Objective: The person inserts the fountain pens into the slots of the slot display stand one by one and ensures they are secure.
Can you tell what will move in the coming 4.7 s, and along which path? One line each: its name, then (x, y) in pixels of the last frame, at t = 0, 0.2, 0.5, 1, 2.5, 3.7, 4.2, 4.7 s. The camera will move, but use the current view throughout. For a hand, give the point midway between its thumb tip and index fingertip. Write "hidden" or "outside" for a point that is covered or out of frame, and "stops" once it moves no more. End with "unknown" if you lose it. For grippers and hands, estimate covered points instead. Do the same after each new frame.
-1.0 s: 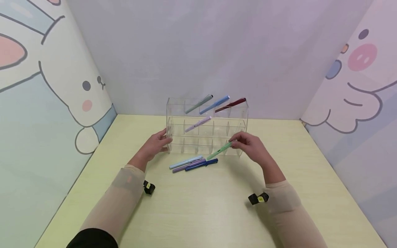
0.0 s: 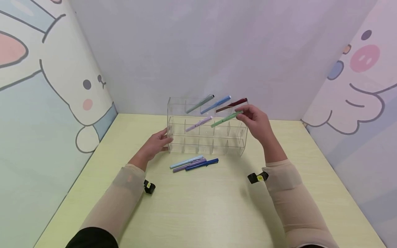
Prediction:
light green fountain pen: (226, 119) (223, 121) (219, 123) (214, 124) stops
dark blue fountain pen: (202, 165) (202, 165) (202, 165) (202, 165) (202, 165) (202, 165) (201, 164) (210, 156)
right hand: (238, 113) (235, 115) (231, 117) (225, 120) (223, 151) (216, 167) (215, 163) (217, 150)

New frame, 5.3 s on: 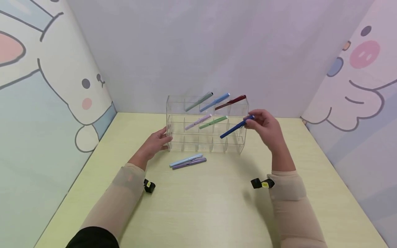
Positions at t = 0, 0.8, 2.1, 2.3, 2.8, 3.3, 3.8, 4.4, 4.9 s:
dark blue fountain pen: (237, 127) (240, 116) (229, 123) stops
right hand: (250, 117) (253, 108) (240, 117) (240, 117) (250, 113) (246, 123) (215, 147) (202, 161) (202, 163)

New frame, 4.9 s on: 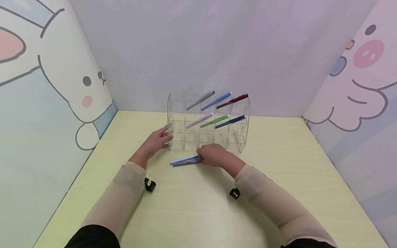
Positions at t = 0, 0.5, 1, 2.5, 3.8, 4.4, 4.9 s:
purple fountain pen: (189, 163) (190, 163) (192, 159) (212, 133) (199, 140) stops
right hand: (203, 162) (203, 161) (202, 157) (222, 128) (206, 137) (214, 126) (203, 146)

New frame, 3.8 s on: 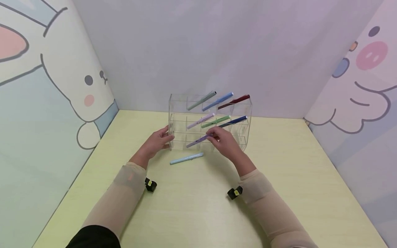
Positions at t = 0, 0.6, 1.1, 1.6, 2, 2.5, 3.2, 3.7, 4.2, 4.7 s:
pale sky-blue fountain pen: (187, 158) (187, 158) (187, 158) (187, 158) (187, 158) (188, 158) (200, 154) (229, 134) (226, 137) (216, 141)
right hand: (207, 137) (216, 127) (204, 147) (198, 157) (198, 159) (201, 160) (209, 147) (241, 129) (235, 133) (225, 137)

